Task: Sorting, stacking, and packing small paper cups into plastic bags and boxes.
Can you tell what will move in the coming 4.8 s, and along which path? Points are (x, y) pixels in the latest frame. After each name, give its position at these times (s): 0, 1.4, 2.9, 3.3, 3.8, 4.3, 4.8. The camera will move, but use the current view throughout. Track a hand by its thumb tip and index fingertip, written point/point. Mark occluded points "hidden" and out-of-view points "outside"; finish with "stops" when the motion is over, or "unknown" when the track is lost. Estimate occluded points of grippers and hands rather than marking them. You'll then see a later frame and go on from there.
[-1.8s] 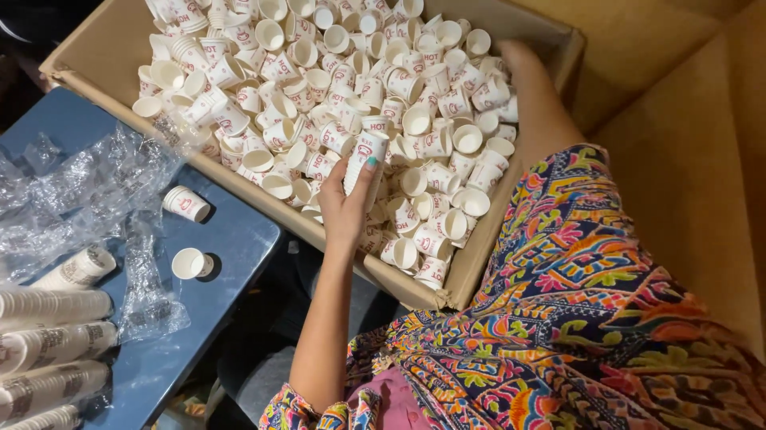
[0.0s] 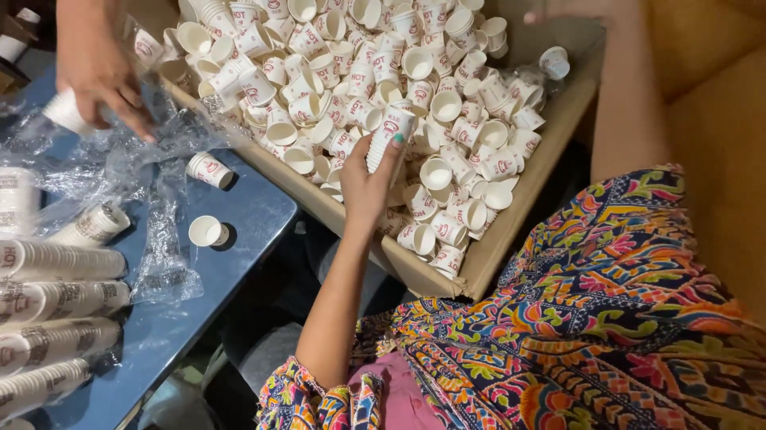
stack of white paper cups: (388, 141) (392, 149) (397, 146) (402, 153) (402, 147) (402, 145) (410, 147)
left hand: (396, 143)/(386, 140) (387, 138)/(375, 125) (388, 142)/(375, 123) (392, 149)/(378, 138) (399, 149)/(384, 137) (397, 146)/(393, 129) (405, 149)/(399, 136)
right hand: (522, 27)/(533, 21) (433, 120)/(420, 116) (436, 140)/(431, 140) (449, 116)/(445, 104) (443, 117)/(452, 111) (436, 143)/(437, 121) (454, 123)/(427, 99)

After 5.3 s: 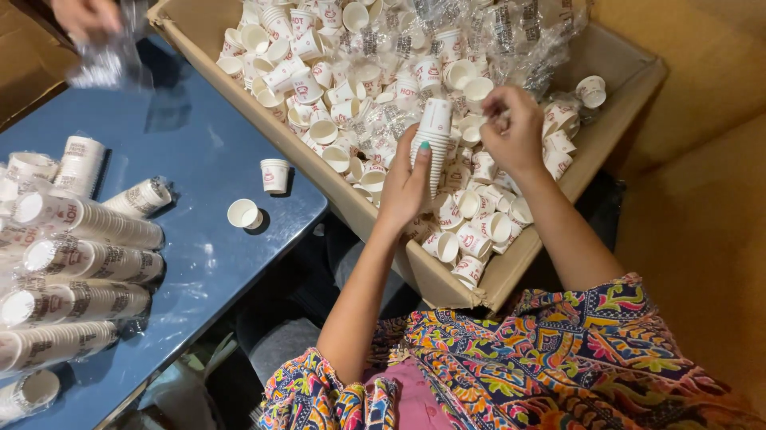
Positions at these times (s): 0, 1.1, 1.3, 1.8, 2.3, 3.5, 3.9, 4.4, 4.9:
stack of white paper cups: (432, 143) (433, 147) (436, 147) (442, 152) (410, 140) (412, 141) (411, 140) (417, 145) (436, 145)
left hand: (428, 150)/(422, 127) (428, 152)/(423, 124) (425, 151)/(420, 123) (434, 156)/(430, 132) (404, 147)/(396, 117) (400, 149)/(394, 117) (399, 148)/(391, 117) (405, 149)/(398, 119) (425, 158)/(419, 127)
right hand: (492, 121)/(492, 96) (472, 118)/(462, 115) (458, 162)/(458, 138) (478, 112)/(486, 109) (468, 123)/(462, 117) (397, 155)/(398, 141) (387, 144)/(384, 133) (442, 75)/(435, 69) (468, 80)/(464, 79)

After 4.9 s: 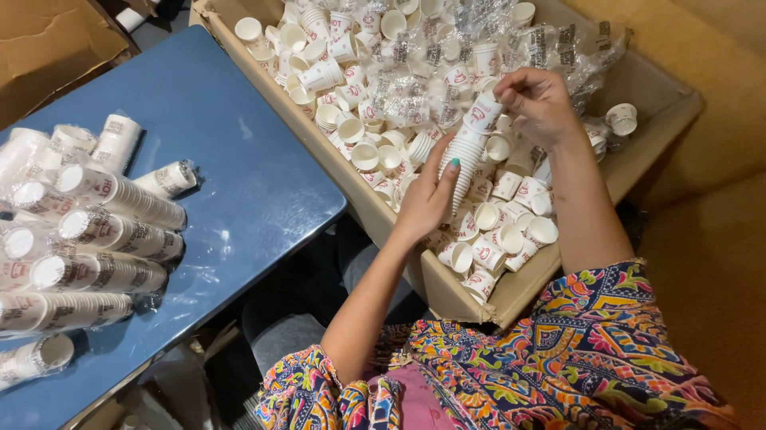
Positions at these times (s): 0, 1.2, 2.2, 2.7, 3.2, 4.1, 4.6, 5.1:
stack of white paper cups: (464, 153) (249, 178) (162, 209) (162, 209) (162, 209) (162, 209) (162, 209) (218, 204)
clear plastic sleeve bag: hidden (461, 90) (255, 271) (257, 254) (196, 242) (163, 115) (221, 104) (228, 113)
left hand: (453, 165)/(449, 134) (281, 185)/(245, 179) (200, 191)/(253, 160) (260, 181)/(238, 149) (271, 214)/(273, 185) (226, 177)/(199, 145) (234, 174)/(237, 155) (253, 182)/(246, 163)
right hand: (503, 92)/(499, 91) (467, 97)/(483, 72) (279, 169)/(258, 142) (276, 154)/(292, 176) (259, 150)/(260, 155) (262, 111)/(261, 129) (267, 124)/(271, 136) (279, 146)/(281, 162)

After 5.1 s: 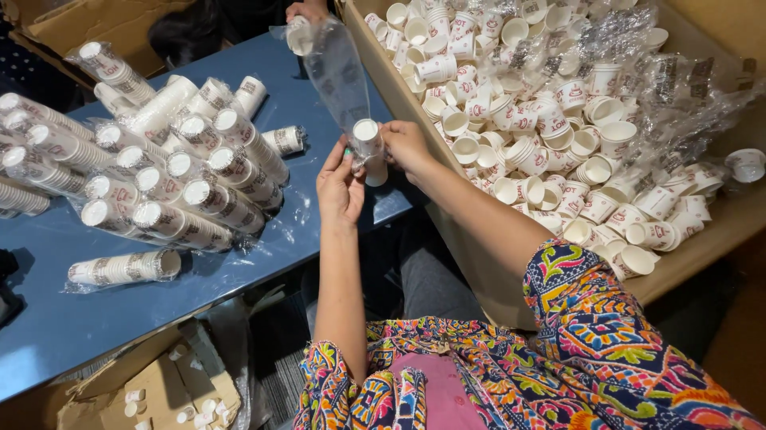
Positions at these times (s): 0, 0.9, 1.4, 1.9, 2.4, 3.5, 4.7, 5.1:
stack of white paper cups: (370, 150) (346, 160) (329, 202) (358, 168) (343, 143) (356, 155) (268, 168) (272, 157)
clear plastic sleeve bag: (342, 86) (330, 147) (328, 204) (353, 164) (339, 147) (350, 156) (268, 169) (272, 157)
left hand: (348, 153)/(346, 135) (357, 189)/(354, 176) (359, 161)/(346, 146) (368, 172)/(328, 140) (347, 167)/(324, 145) (335, 154)/(331, 148) (297, 175)/(254, 171) (388, 160)/(334, 161)
right hand: (378, 125)/(376, 140) (374, 153)/(377, 159) (366, 131)/(353, 145) (370, 116)/(372, 104) (346, 163)/(339, 145) (346, 177)/(353, 147) (362, 152)/(335, 135) (500, 127)/(503, 108)

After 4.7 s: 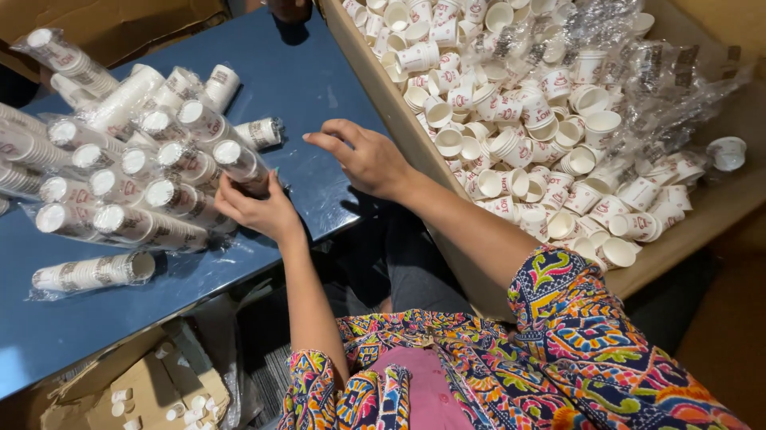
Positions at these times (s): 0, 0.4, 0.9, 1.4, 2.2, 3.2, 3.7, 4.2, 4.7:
stack of white paper cups: (243, 167) (268, 111) stops
clear plastic sleeve bag: (243, 167) (268, 111) stops
short stack of white paper cups: hidden hidden (539, 126) (535, 176) (545, 164) (581, 163) (564, 150) (578, 156) (545, 141)
left hand: (277, 173)/(229, 170) (371, 157)/(313, 159) (519, 153)/(522, 92) (525, 178)/(532, 162) (518, 162)/(529, 156) (574, 149)/(584, 148) (557, 135)/(563, 139) (566, 141)/(569, 149) (535, 130)/(539, 134)
right hand: (344, 149)/(313, 132) (488, 121)/(490, 101) (533, 160)/(531, 113) (528, 179)/(546, 140) (527, 163)/(560, 138) (612, 182)/(625, 164) (630, 201)/(656, 199) (612, 157)/(627, 157) (581, 203)/(602, 197)

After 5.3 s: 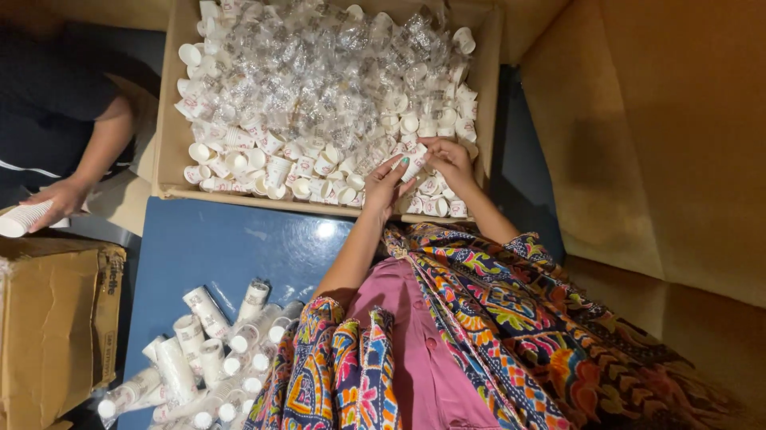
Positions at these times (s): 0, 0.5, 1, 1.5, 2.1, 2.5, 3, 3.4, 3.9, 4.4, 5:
short stack of white paper cups: (412, 164) (396, 161) (404, 160) (398, 162) (403, 167) (406, 167) (402, 168) (404, 170) (400, 167) (401, 170) (409, 178)
left hand: (404, 165)/(404, 157) (389, 157)/(391, 154) (395, 154)/(398, 153) (394, 156)/(394, 153) (398, 157)/(402, 156) (403, 161)/(406, 157) (398, 159)/(401, 153) (399, 165)/(404, 157) (395, 158)/(402, 160) (399, 159)/(403, 162) (408, 167)/(411, 165)
right hand: (426, 155)/(429, 156) (417, 180)/(417, 166) (434, 142)/(437, 138) (433, 152)/(436, 143) (419, 166)/(416, 139) (425, 159)/(416, 140) (429, 163)/(433, 151) (427, 162)/(400, 122) (412, 160)/(410, 115) (437, 168)/(444, 170) (416, 168)/(418, 160)

